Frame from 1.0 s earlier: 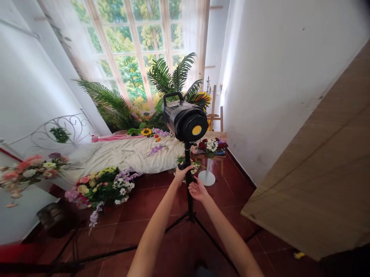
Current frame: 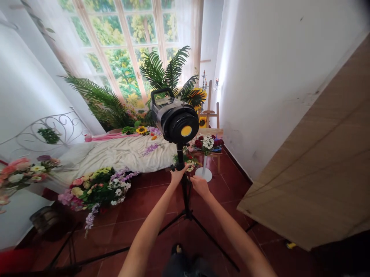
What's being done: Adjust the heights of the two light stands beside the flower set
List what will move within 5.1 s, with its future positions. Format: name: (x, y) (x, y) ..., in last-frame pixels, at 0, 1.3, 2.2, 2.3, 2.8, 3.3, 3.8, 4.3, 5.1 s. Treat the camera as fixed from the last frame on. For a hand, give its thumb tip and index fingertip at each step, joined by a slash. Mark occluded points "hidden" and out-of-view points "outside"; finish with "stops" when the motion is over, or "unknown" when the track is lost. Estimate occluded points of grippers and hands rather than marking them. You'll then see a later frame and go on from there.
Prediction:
black LED studio light on tripod stand: (180, 155) (183, 152) (182, 129) (182, 132) (182, 137) (183, 142) stops
left hand: (188, 166)/(186, 166) (186, 172)/(186, 172) stops
right hand: (192, 183)/(193, 184) (176, 168)/(178, 163) (172, 145)/(173, 144) (172, 148)/(173, 146) (174, 153)/(175, 151) (184, 179)/(186, 170) (190, 182)/(189, 186) (188, 182)/(188, 186) (186, 182)/(189, 184)

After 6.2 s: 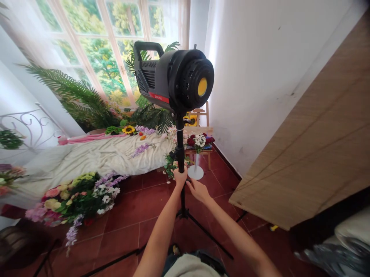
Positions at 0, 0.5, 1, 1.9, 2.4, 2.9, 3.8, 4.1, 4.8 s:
black LED studio light on tripod stand: (180, 142) (180, 141) (181, 144) (172, 205) hidden hidden hidden hidden hidden
left hand: (185, 167)/(185, 173) (187, 168)/(186, 173) (187, 175)/(185, 173) unknown
right hand: (188, 182)/(189, 185) (188, 181)/(191, 186) (190, 183)/(189, 187) outside outside outside outside outside outside

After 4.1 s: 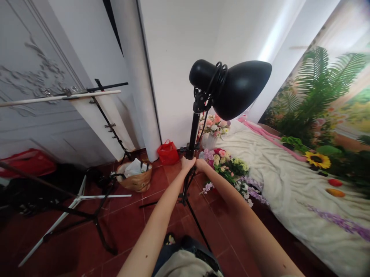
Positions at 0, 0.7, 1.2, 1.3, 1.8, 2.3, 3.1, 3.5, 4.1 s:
black dome reflector lamp on tripod stand: (193, 138) (194, 135) (193, 135) (194, 135) (192, 134) (192, 132) (190, 145) stops
left hand: (194, 158)/(193, 157) (194, 158)/(191, 157) (193, 158)/(190, 157) (193, 157)/(190, 157) (194, 156)/(190, 156) (194, 154)/(193, 155) (194, 161)/(190, 162) (193, 163)/(191, 165) (194, 165)/(191, 166)

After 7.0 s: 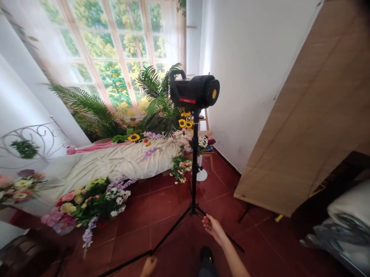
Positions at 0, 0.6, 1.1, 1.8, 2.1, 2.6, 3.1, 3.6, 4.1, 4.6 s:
black LED studio light on tripod stand: (195, 142) (192, 136) (190, 136) (191, 136) (190, 134) (191, 141) (193, 147) stops
left hand: (165, 230)/(165, 232) (204, 147)/(202, 150) (200, 149)/(199, 151) (200, 149)/(199, 152) (200, 147)/(199, 149) (200, 153)/(200, 156) (202, 155)/(200, 158) stops
right hand: (206, 215)/(204, 219) (205, 163)/(206, 166) (204, 163)/(209, 168) (203, 168)/(205, 169) (201, 163)/(202, 167) stops

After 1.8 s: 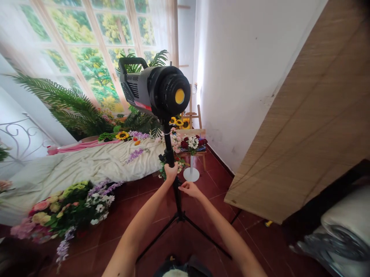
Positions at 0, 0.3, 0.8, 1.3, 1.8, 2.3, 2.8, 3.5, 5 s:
black LED studio light on tripod stand: (168, 145) (167, 142) (169, 151) (171, 157) (172, 159) (173, 160) (172, 159) (173, 161) hidden
left hand: (177, 162)/(176, 166) (177, 160)/(176, 164) (178, 167)/(178, 171) (180, 170)/(179, 172) (179, 169)/(179, 172) (179, 170)/(178, 171) (179, 171)/(178, 170) (180, 172)/(178, 175) outside

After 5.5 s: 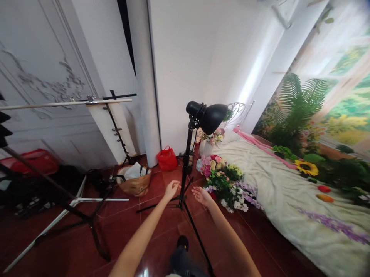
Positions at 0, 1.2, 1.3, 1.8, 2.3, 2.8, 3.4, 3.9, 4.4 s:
left hand: (180, 183)/(179, 183) (188, 157)/(187, 155) (188, 157)/(186, 155) (187, 157)/(186, 155) (188, 156)/(187, 156) (188, 157)/(186, 156) (189, 156)/(187, 155) (186, 159)/(185, 155) (189, 161)/(189, 160)

